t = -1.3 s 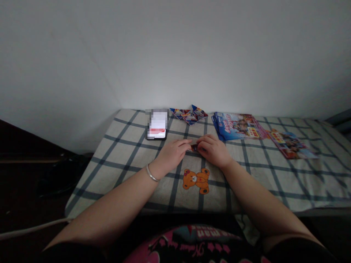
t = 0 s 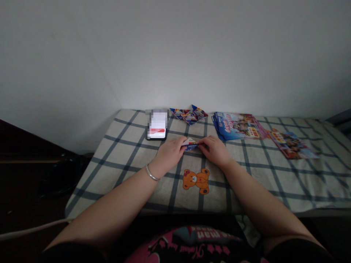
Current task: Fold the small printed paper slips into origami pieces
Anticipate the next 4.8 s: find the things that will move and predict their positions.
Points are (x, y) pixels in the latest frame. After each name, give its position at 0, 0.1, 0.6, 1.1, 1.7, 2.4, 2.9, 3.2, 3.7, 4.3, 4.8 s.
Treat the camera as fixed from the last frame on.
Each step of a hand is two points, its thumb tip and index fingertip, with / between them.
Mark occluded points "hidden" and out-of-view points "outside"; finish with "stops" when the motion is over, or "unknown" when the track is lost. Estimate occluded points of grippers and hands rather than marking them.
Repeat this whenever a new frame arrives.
folded colorful printed paper slip: (191, 145) (191, 143) (193, 140) (192, 140) (192, 141) (199, 137) (200, 136) (200, 135) (200, 135) (201, 135) (203, 133)
left hand: (186, 147)/(186, 140) (185, 146)/(186, 139) (182, 148)/(188, 138) (190, 157)/(195, 147) (190, 158)/(194, 150) (189, 157)/(193, 152) (188, 156)/(192, 147) (186, 155)/(191, 150) (185, 154)/(190, 151) (187, 158)/(192, 153) (189, 158)/(195, 149)
right hand: (199, 146)/(198, 146) (200, 145)/(199, 145) (204, 143)/(204, 145) (199, 151)/(199, 150) (201, 153)/(196, 154) (201, 150)/(197, 148) (200, 149)/(194, 148) (198, 149)/(194, 149) (197, 149)/(195, 147) (196, 147)/(196, 147) (197, 145)/(196, 146)

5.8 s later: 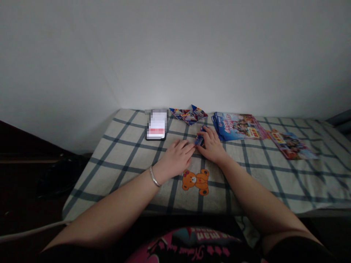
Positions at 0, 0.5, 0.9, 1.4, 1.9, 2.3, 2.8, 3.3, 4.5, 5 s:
folded colorful printed paper slip: (200, 137) (201, 137) (201, 137) (201, 136) (195, 141) (193, 142) (195, 146) (190, 149) (194, 151) (191, 148)
left hand: (191, 158)/(196, 149) (192, 157)/(196, 151) (190, 155)/(192, 152) (189, 155)/(191, 153) (186, 153)/(185, 151) (193, 158)/(189, 137) (192, 159)/(190, 131) (187, 144)/(184, 136) (187, 159)/(195, 156) (184, 157)/(191, 150)
right hand: (198, 145)/(198, 135) (200, 145)/(199, 130) (200, 145)/(200, 130) (204, 144)/(206, 130) (200, 145)/(200, 129) (198, 148)/(196, 131) (199, 143)/(200, 132) (198, 148)/(194, 136) (202, 145)/(198, 145) (195, 154)/(191, 144)

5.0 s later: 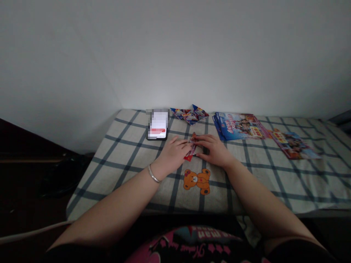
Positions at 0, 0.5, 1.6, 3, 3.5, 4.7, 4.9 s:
left hand: (185, 157)/(192, 149) (189, 157)/(192, 147) (188, 154)/(186, 154) (187, 151)/(189, 150) (187, 154)/(191, 153) (182, 154)/(187, 154) (185, 156)/(190, 153)
right hand: (197, 154)/(192, 144) (197, 151)/(195, 140) (194, 154)/(193, 152) (192, 152)/(192, 152) (195, 149)/(195, 150) (196, 148)/(194, 146) (198, 146)/(196, 138)

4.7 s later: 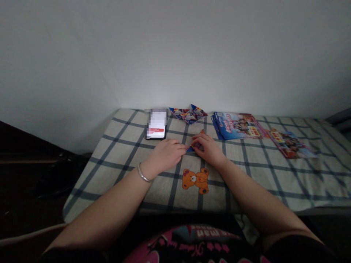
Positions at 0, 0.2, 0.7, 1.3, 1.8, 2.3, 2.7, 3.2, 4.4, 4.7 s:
left hand: (181, 154)/(185, 154) (184, 156)/(188, 153) (186, 157)/(189, 156) (185, 158)/(188, 156) (186, 156)/(187, 156) (185, 150)/(188, 147) (189, 155)/(189, 141) (190, 153)/(194, 135) (188, 149)/(195, 133) (186, 145)/(195, 135)
right hand: (195, 147)/(192, 146) (196, 146)/(195, 137) (195, 150)/(196, 132) (200, 148)/(198, 130) (205, 147)/(199, 131) (204, 148)/(199, 131) (201, 149)/(194, 134) (196, 147)/(196, 128) (197, 147)/(193, 132) (199, 146)/(193, 134)

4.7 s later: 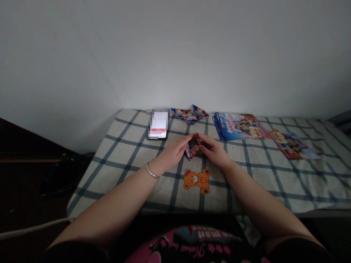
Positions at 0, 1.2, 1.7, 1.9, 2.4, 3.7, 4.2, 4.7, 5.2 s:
left hand: (187, 146)/(196, 135) (183, 149)/(195, 148) (187, 153)/(195, 151) (187, 154)/(195, 152) (189, 155)/(195, 151) (189, 154)/(195, 151) (189, 155)/(195, 151) (186, 149)/(194, 149) (186, 148)/(194, 149)
right hand: (200, 146)/(194, 135) (203, 146)/(194, 146) (204, 147)/(195, 147) (204, 147)/(195, 147) (198, 148)/(192, 143) (202, 147)/(193, 142) (208, 146)/(201, 146) (208, 148)/(202, 150) (198, 144)/(192, 137)

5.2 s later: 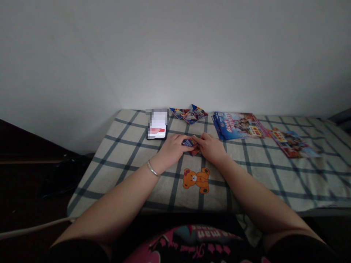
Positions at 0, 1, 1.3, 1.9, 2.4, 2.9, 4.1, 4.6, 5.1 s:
left hand: (186, 148)/(194, 149) (184, 154)/(189, 148) (184, 153)/(184, 150) (185, 153)/(186, 146) (186, 154)/(186, 149) (183, 151)/(186, 148) (183, 150)/(184, 151) stops
right hand: (198, 144)/(192, 137) (199, 144)/(192, 136) (200, 144)/(192, 136) (194, 153)/(193, 144) (193, 153)/(190, 151) (193, 155)/(190, 151) (192, 154)/(189, 150) (198, 152)/(195, 152) (202, 150)/(204, 152)

